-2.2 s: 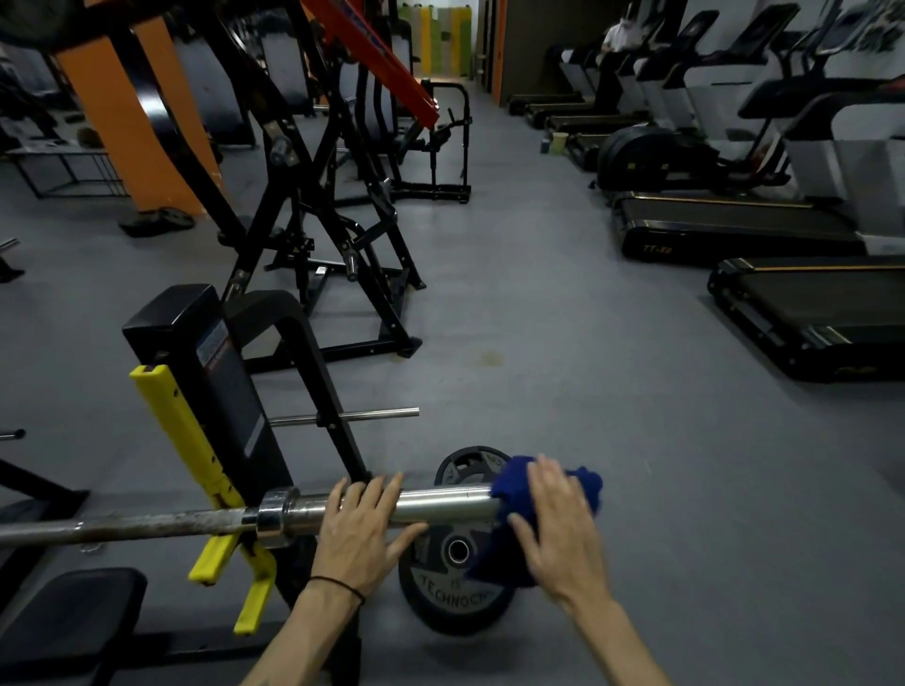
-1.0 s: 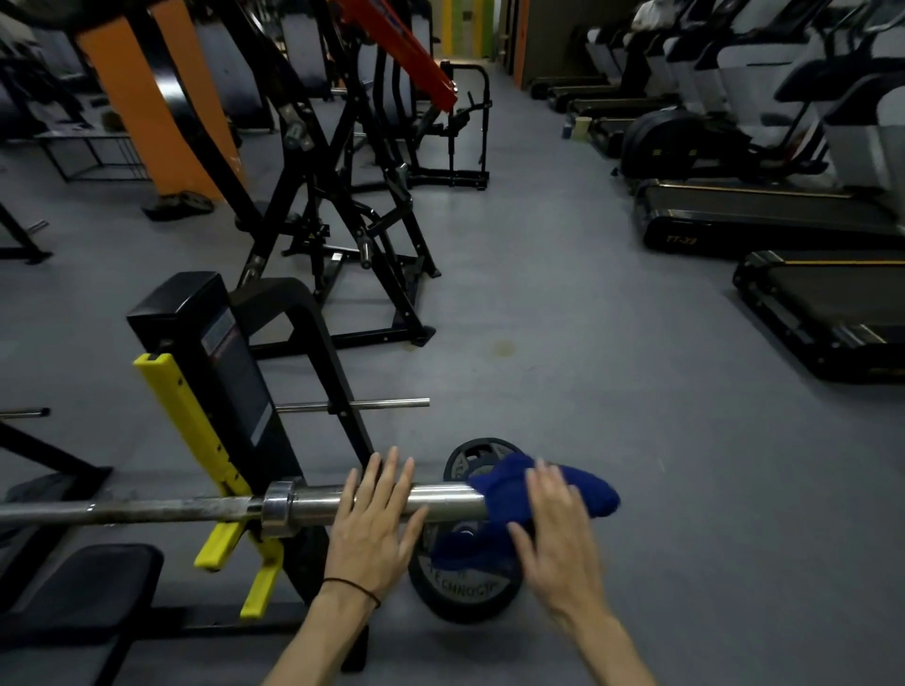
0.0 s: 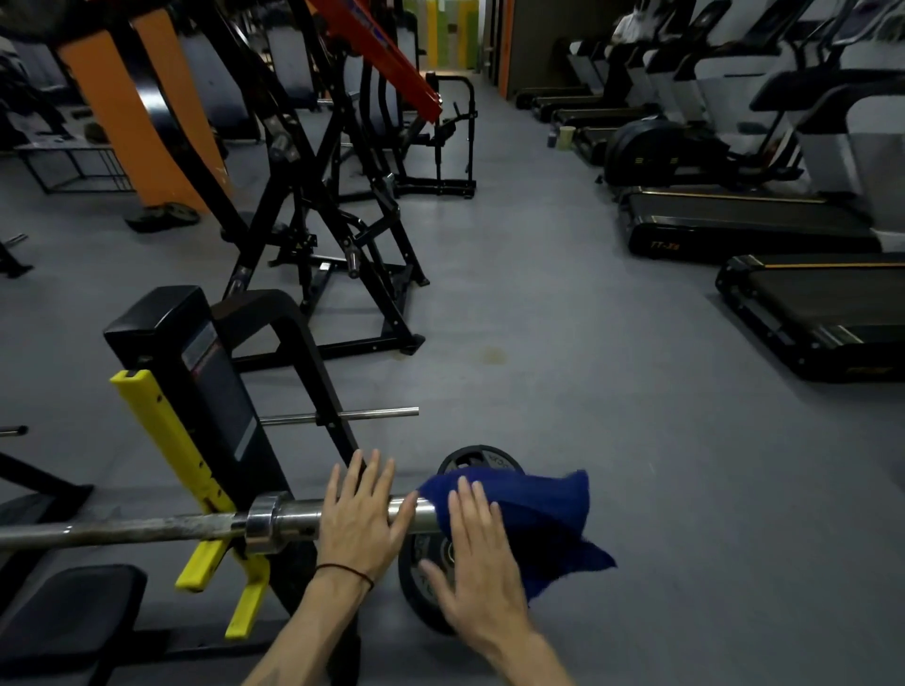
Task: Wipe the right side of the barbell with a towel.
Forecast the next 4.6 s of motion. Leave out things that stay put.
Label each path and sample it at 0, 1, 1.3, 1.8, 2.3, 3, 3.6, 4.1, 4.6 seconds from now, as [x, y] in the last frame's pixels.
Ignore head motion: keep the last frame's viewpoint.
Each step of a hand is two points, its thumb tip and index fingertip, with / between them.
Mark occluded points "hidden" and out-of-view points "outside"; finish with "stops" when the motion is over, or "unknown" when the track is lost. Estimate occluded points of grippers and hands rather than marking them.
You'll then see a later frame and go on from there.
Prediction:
blue towel: [526, 521] [554, 531] [528, 508] [541, 520] [500, 513] [515, 513] [468, 520] [517, 520] [477, 517]
steel barbell: [290, 522] [291, 523] [291, 520] [291, 522] [293, 521] [286, 521] [286, 522] [274, 522] [256, 523]
left hand: [413, 488]/[389, 479] [405, 493]/[383, 471] [403, 491]/[385, 474] [408, 488]/[384, 465] [402, 469]/[381, 442] [386, 480]/[364, 468] [375, 454]/[346, 415] [365, 489]/[340, 463] [359, 460]/[339, 420]
right hand: [427, 556]/[458, 487] [504, 504]/[542, 473] [508, 515]/[532, 471] [452, 530]/[502, 477] [440, 558]/[462, 489] [402, 552]/[440, 486] [481, 517]/[505, 473] [452, 500]/[490, 474] [366, 540]/[410, 482]

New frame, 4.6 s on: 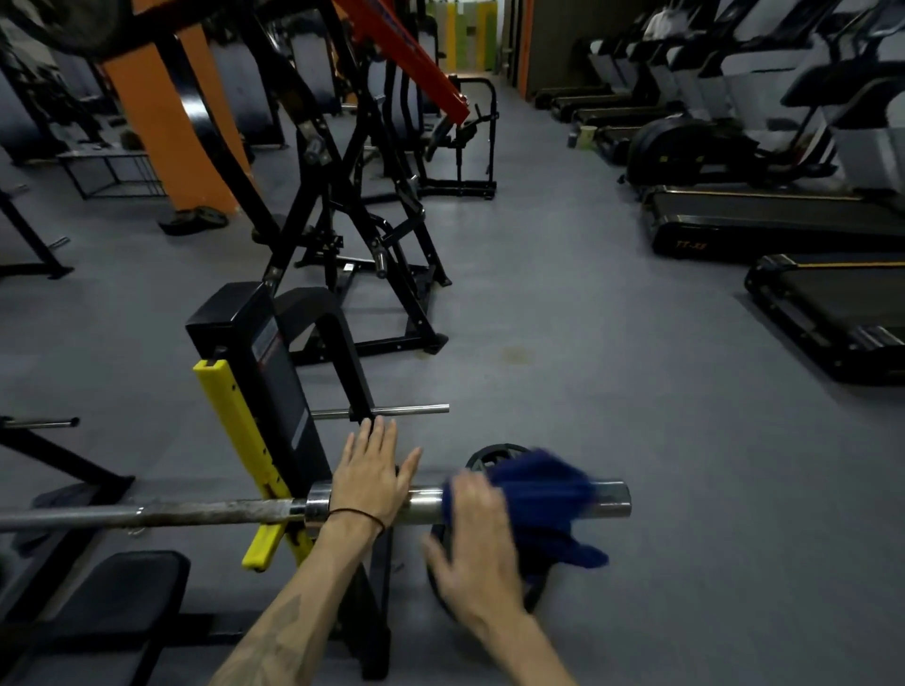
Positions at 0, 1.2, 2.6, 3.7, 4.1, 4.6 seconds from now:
blue towel: [529, 509] [496, 522] [557, 510] [467, 519] [473, 509] [484, 511]
steel barbell: [317, 509] [312, 512] [320, 512] [291, 510] [295, 512] [278, 515]
left hand: [415, 451]/[388, 414] [390, 466]/[362, 428] [379, 492]/[363, 450] [345, 502]/[333, 463] [348, 508]/[335, 465] [352, 464]/[337, 431]
right hand: [422, 528]/[460, 474] [415, 535]/[445, 479] [550, 499]/[572, 469] [466, 514]/[478, 473] [464, 527]/[480, 479] [491, 498]/[519, 468]

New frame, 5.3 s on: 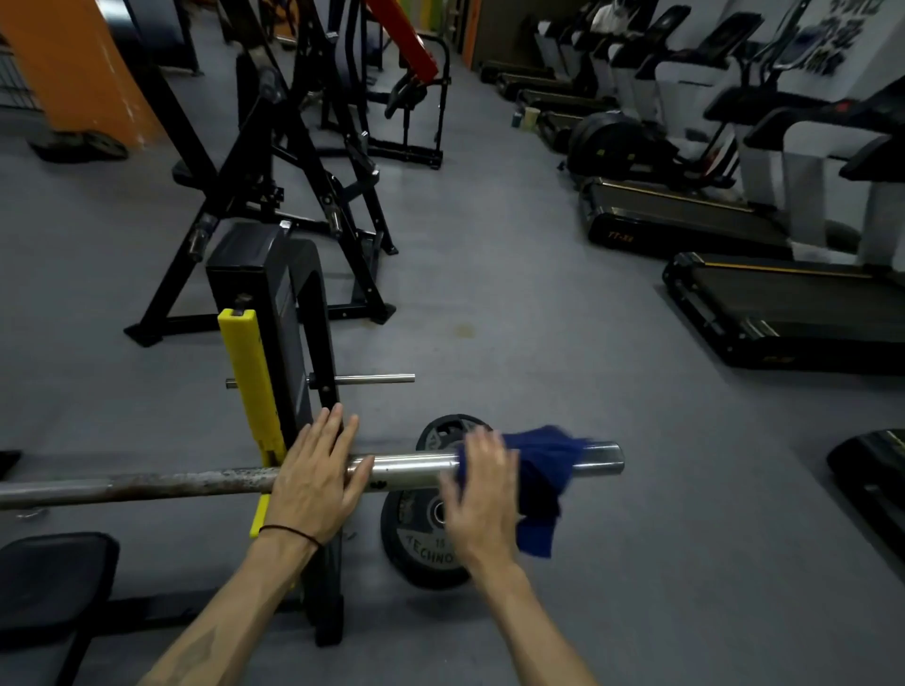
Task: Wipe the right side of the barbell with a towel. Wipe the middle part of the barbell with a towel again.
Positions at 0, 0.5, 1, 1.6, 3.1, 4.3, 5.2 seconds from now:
blue towel: [526, 478] [472, 477] [446, 513] [465, 494] [411, 497] [261, 503] [154, 494]
steel barbell: [311, 478] [306, 478] [302, 476] [295, 474] [268, 490] stops
left hand: [370, 451]/[350, 421] [370, 447]/[350, 423] [371, 446]/[350, 431] [352, 471]/[338, 439] [410, 458]/[413, 425] [237, 459]/[221, 410] [259, 476]/[240, 442]
right hand: [451, 465]/[477, 432] [448, 483]/[459, 440] [442, 489]/[457, 443] [377, 481]/[412, 440] [510, 461]/[523, 430] [506, 458]/[530, 433] [322, 478]/[359, 451]

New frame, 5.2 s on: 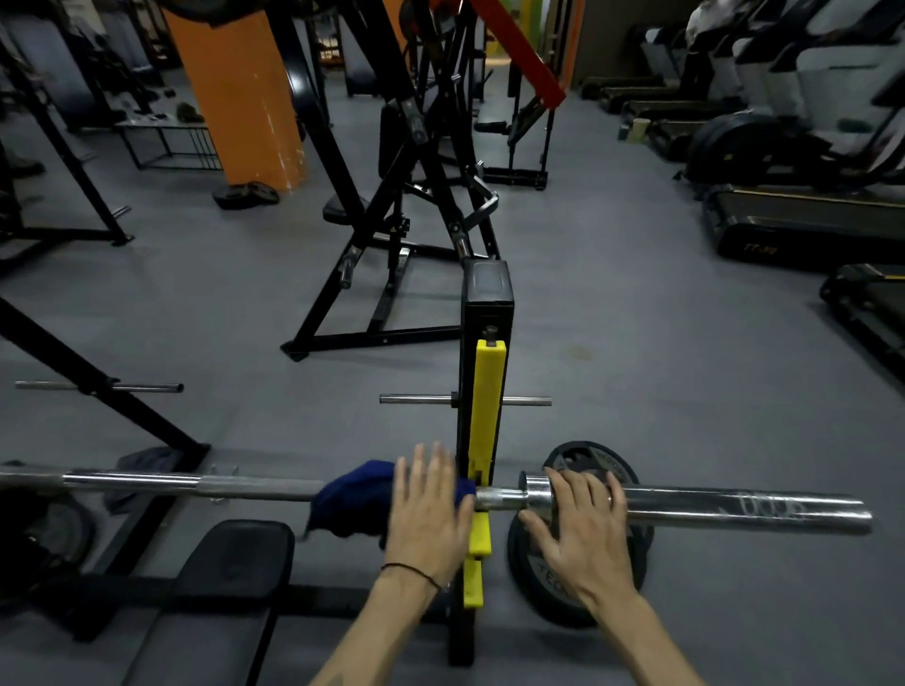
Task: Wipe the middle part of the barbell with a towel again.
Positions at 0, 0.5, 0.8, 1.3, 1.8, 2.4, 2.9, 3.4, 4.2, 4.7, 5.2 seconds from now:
blue towel: [379, 501] [361, 523] [360, 500] [400, 516] [416, 514] [347, 502] [336, 499] [377, 506] [339, 509] [318, 505] [305, 506]
left hand: [466, 494]/[441, 459] [475, 490]/[449, 453] [400, 485]/[365, 454] [369, 502]/[364, 462] [357, 483]/[349, 482] [449, 488]/[415, 487] [462, 496]/[426, 459] [457, 505]/[440, 480] [385, 484]/[373, 457] stops

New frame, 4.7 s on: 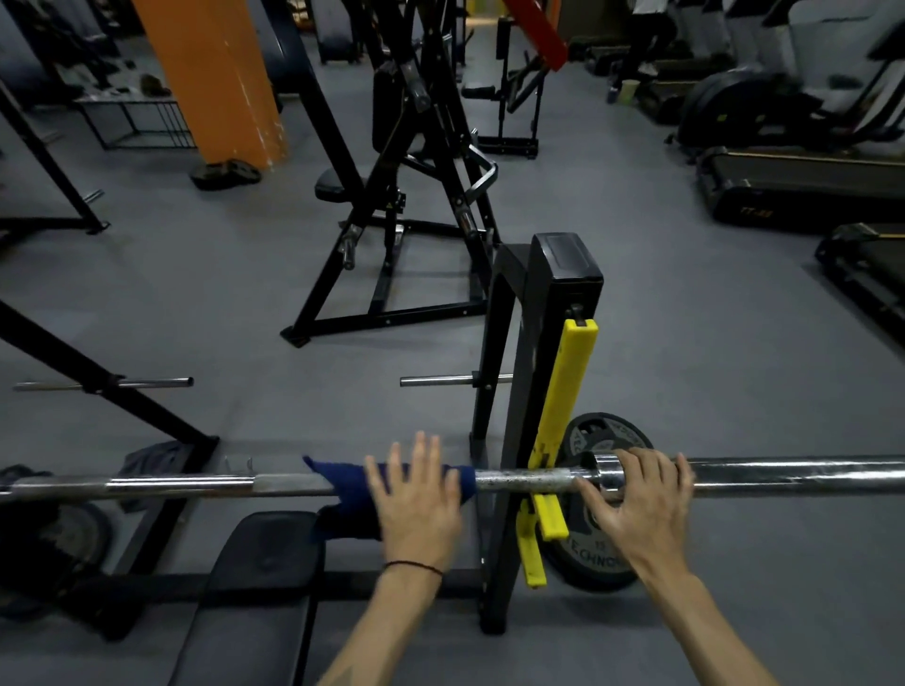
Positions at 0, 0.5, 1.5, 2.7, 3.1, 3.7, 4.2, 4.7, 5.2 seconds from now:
blue towel: [382, 495] [371, 498] [318, 497] [347, 498] [343, 496] [285, 492] [277, 497] [320, 502] [330, 490]
steel barbell: [452, 482] [452, 482] [419, 480] [400, 483] [369, 483] [361, 481] [349, 483] [323, 483] [330, 482]
left hand: [452, 470]/[432, 446] [453, 464]/[432, 442] [345, 468]/[322, 448] [427, 480]/[410, 447] [339, 477]/[325, 445] [335, 469]/[327, 443] [281, 480]/[270, 452] [310, 491]/[296, 452] [315, 487]/[293, 447]
right hand: [581, 476]/[619, 463] [583, 473]/[616, 463] [470, 516]/[469, 473] [450, 484]/[448, 483] [435, 485]/[446, 480] [441, 504]/[450, 498] [449, 508]/[444, 481] [431, 506]/[445, 494] [451, 508]/[446, 485]

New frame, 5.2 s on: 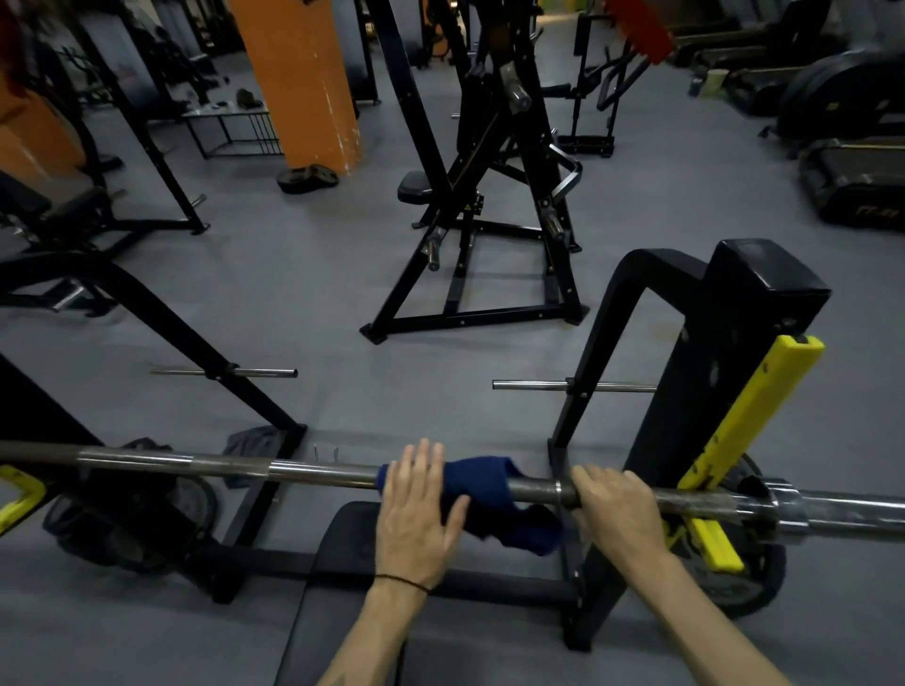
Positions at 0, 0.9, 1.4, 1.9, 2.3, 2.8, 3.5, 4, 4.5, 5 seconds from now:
blue towel: [474, 495] [478, 508] [451, 512] [415, 495] [485, 495] [465, 504] [488, 506] [420, 485] [397, 488] [495, 494]
steel barbell: [452, 484] [450, 485] [452, 484] [443, 486] [452, 486] [447, 485] [459, 486] [467, 486] [464, 486] [475, 488]
left hand: [461, 491]/[434, 448] [561, 517]/[539, 463] [582, 525]/[542, 466] [477, 492]/[434, 466] [479, 514]/[456, 457] [571, 523]/[524, 464] [588, 532]/[542, 464] [533, 508]/[487, 466] [407, 491]/[375, 453] [543, 529]/[520, 466]
right hand: [589, 524]/[589, 500] [582, 526]/[583, 496] [568, 489]/[585, 481] [569, 514]/[578, 507] [582, 515]/[577, 491] [568, 509]/[579, 503] [577, 496]/[573, 488] [571, 522]/[577, 518] [574, 517]/[566, 477] [565, 503]/[570, 486]

